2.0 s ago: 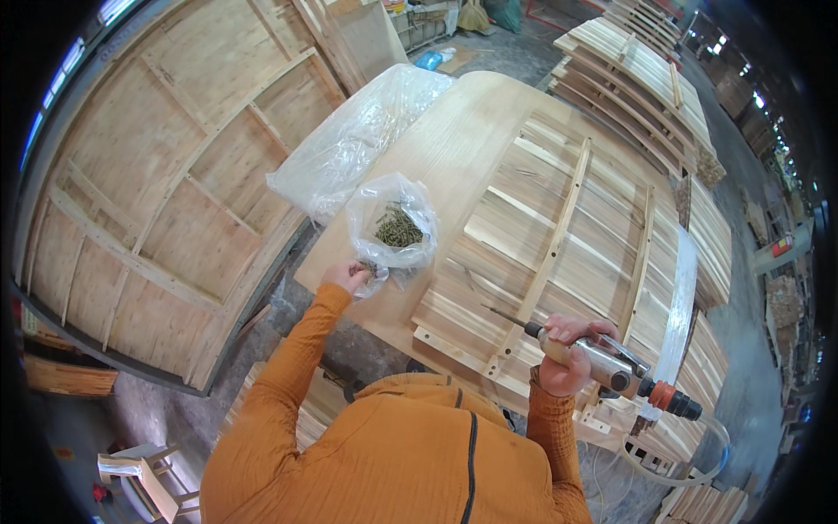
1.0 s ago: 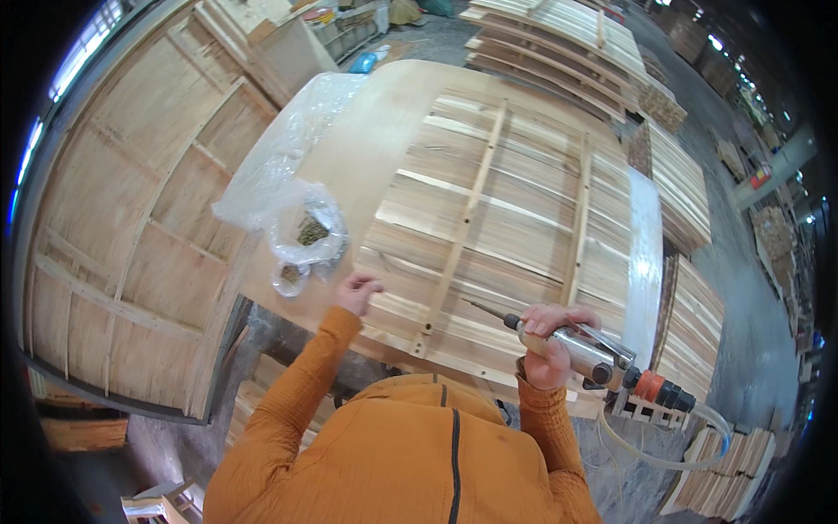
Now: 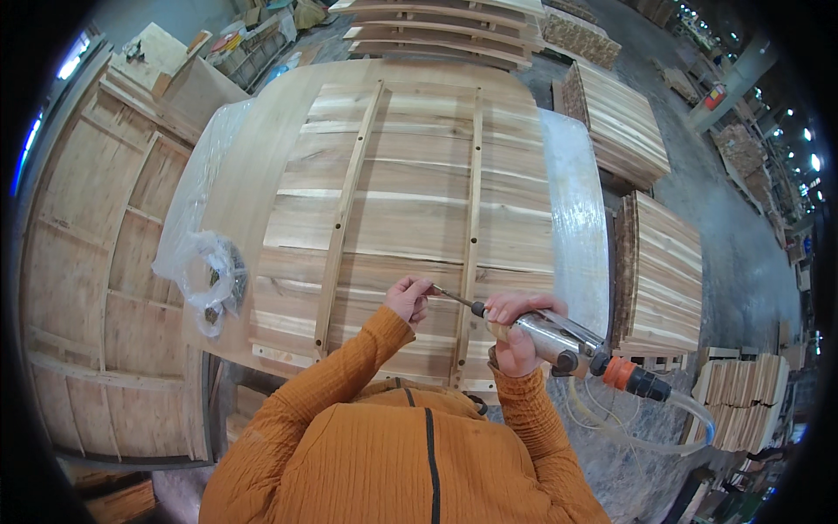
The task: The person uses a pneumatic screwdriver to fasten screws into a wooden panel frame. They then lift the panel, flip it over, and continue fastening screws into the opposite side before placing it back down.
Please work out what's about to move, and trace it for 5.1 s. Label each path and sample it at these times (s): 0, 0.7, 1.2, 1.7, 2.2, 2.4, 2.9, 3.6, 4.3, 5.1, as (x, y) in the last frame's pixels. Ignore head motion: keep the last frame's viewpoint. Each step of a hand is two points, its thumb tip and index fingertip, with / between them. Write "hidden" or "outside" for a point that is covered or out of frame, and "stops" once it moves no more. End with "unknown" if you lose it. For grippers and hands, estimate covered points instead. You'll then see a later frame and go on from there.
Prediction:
silver pneumatic screwdriver with air hose: (551, 342) (551, 332) (541, 338) (542, 301) (527, 204) (512, 201) (501, 207) (515, 240) (369, 352) (245, 368)
handful of brass-colored screws: hidden hidden (411, 291) (424, 279) (429, 285) (431, 287) (436, 292) (400, 302) (295, 330) hidden
left hand: (426, 280)/(425, 284) (428, 282)/(430, 283) (430, 287)/(432, 283) (446, 277)/(447, 273) (466, 250)/(476, 240) (467, 253)/(467, 242) (440, 273)/(441, 273) (411, 287)/(410, 284) (299, 308)/(300, 319) (220, 315)/(220, 311)
right hand: (513, 329)/(535, 300) (513, 320)/(534, 290) (500, 321)/(523, 294) (505, 287)/(524, 263) (494, 205)/(506, 187) (483, 204)/(493, 190) (473, 212)/(483, 197) (476, 235)/(495, 209) (332, 345)/(341, 299) (216, 351)/(235, 316)

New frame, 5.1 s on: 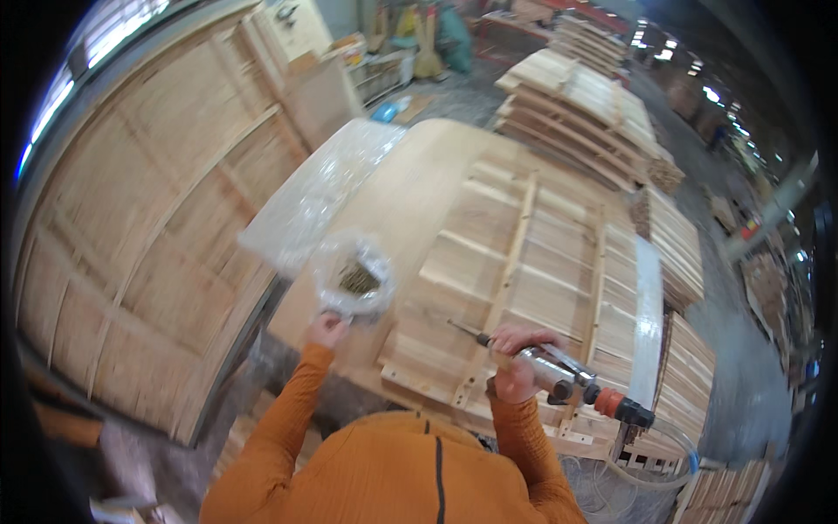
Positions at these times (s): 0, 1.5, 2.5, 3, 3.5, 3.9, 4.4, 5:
silver pneumatic screwdriver with air hose: (550, 375) (679, 362) (639, 219) (625, 224) (626, 227) (660, 301) (653, 346) (613, 372)
handful of brass-colored screws: hidden (562, 325) (569, 299) (571, 289) (571, 304) (555, 313) (522, 333) hidden
left hand: (344, 325)/(339, 319) (577, 326)/(576, 323) (591, 264)/(592, 252) (574, 276)/(577, 277) (575, 290)/(575, 293) (563, 295)/(561, 299) (530, 310)/(531, 318) (366, 326)/(367, 327)
right hand: (512, 359)/(535, 332) (665, 351)/(674, 337) (625, 219)/(629, 213) (612, 223)/(614, 219) (614, 225)/(617, 220) (644, 290)/(650, 276) (635, 338)/(645, 316) (593, 360)/(614, 324)

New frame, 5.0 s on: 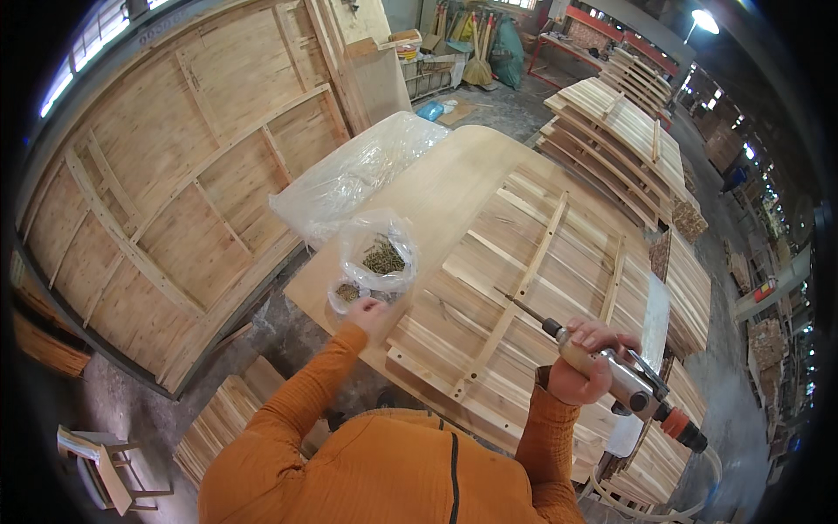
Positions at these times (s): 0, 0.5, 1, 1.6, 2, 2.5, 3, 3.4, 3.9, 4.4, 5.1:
silver pneumatic screwdriver with air hose: (618, 377) (637, 397) (666, 412) (691, 401) (686, 367) (673, 291) (669, 208) (659, 208) (656, 209) (667, 224) (678, 341)
handful of brass-colored screws: hidden hidden hidden hidden hidden hidden hidden hidden (601, 250) (595, 250) (564, 303)
left hand: (388, 305)/(388, 307) (356, 289)/(355, 285) (352, 279)/(350, 275) (562, 321)/(562, 317) (596, 315)/(596, 313) (611, 280)/(614, 276) (624, 239)/(628, 235) (616, 236)/(616, 235) (603, 238)/(604, 240) (603, 240)/(602, 243) (578, 286)/(573, 294)
right hand: (603, 362)/(625, 334) (621, 379)/(643, 353) (655, 397)/(670, 376) (683, 386)/(692, 370) (676, 352)/(685, 343) (661, 276)/(670, 269) (656, 205)/(660, 203) (649, 207)/(652, 206) (645, 209)/(647, 207) (656, 219)/(658, 213) (671, 332)/(680, 311)

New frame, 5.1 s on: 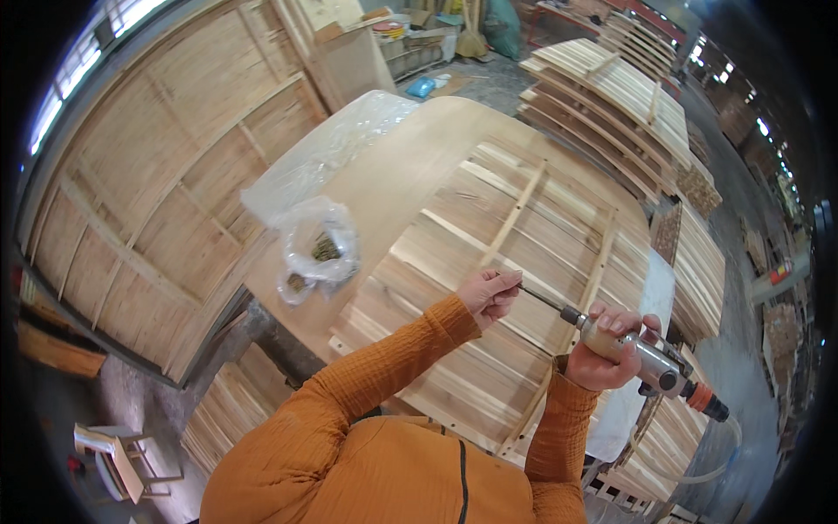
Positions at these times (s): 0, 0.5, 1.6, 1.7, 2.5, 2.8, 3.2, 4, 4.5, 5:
silver pneumatic screwdriver with air hose: (644, 360) (487, 376) (454, 409) (454, 410) (468, 425) (475, 431) (448, 432) (449, 446) (446, 443) (433, 457)
handful of brass-colored screws: (499, 295) (378, 293) hidden hidden hidden hidden hidden hidden hidden hidden
left hand: (518, 273)/(512, 283) (387, 265)/(391, 277) (307, 288)/(307, 282) (307, 288)/(307, 281) (303, 279)/(304, 275) (302, 281)/(301, 278) (362, 321)/(361, 321) (401, 339)/(401, 337) (398, 340)/(398, 343) (396, 332)/(395, 345)
right hand: (633, 346)/(652, 315) (463, 355)/(499, 319) (437, 381)/(478, 358) (436, 382)/(478, 359) (447, 395)/(486, 373) (450, 403)/(490, 377) (423, 408)/(460, 386) (424, 419)/(461, 405) (417, 417)/(455, 401) (410, 432)/(447, 416)

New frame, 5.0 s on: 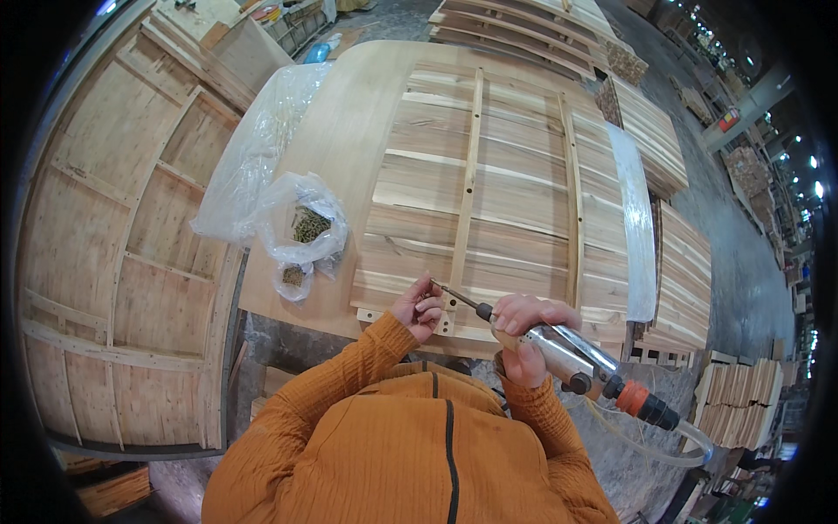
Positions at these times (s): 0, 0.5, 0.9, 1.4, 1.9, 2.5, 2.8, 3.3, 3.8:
silver pneumatic screwdriver with air hose: (560, 356) (558, 364) (537, 337) (508, 291) (481, 292) (485, 293) (486, 293) (557, 323) (544, 319)
handful of brass-colored screws: hidden hidden hidden hidden hidden hidden hidden (417, 287) (408, 302)
left hand: (423, 274)/(429, 286) (437, 278)/(440, 289) (456, 305)/(458, 313) (456, 314)/(459, 319) (471, 254)/(454, 225) (470, 255)/(455, 227) (449, 248)/(443, 237) (418, 273)/(422, 270) (415, 284)/(416, 285)
right hand: (525, 346)/(551, 310) (523, 356)/(551, 319) (503, 328)/(524, 303) (469, 291)/(481, 266) (451, 293)/(460, 269) (454, 294)/(464, 271) (458, 295)/(471, 270) (521, 313)/(537, 280) (508, 312)/(523, 274)

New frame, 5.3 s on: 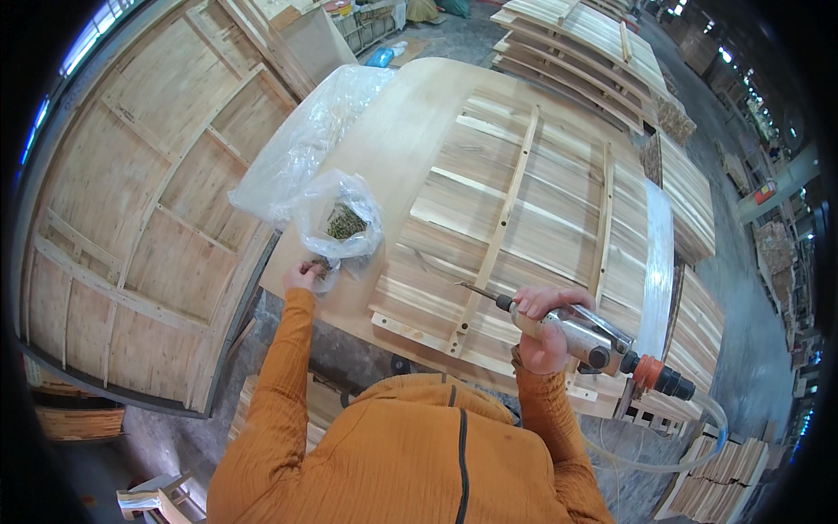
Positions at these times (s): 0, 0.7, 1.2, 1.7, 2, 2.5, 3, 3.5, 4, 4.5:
silver pneumatic screwdriver with air hose: (580, 341) (606, 327) (602, 292) (593, 282) (582, 283) (556, 200) (544, 180) (535, 185) (540, 189) (590, 267)
left hand: (317, 263)/(313, 263) (473, 276)/(476, 271) (475, 260)/(476, 256) (476, 261)/(478, 259) (481, 265)/(484, 260) (502, 239)/(506, 225) (496, 243)/(501, 230) (486, 242)/(486, 231) (474, 256)/(475, 256) (464, 246)/(470, 252)
right hand: (548, 330)/(567, 291) (573, 315)/(590, 284) (568, 281)/(583, 256) (563, 271)/(577, 248) (549, 270)/(563, 249) (529, 195)/(538, 180) (518, 180)/(525, 170) (511, 186)/(517, 176) (515, 192)/(523, 180) (552, 255)/(563, 226)

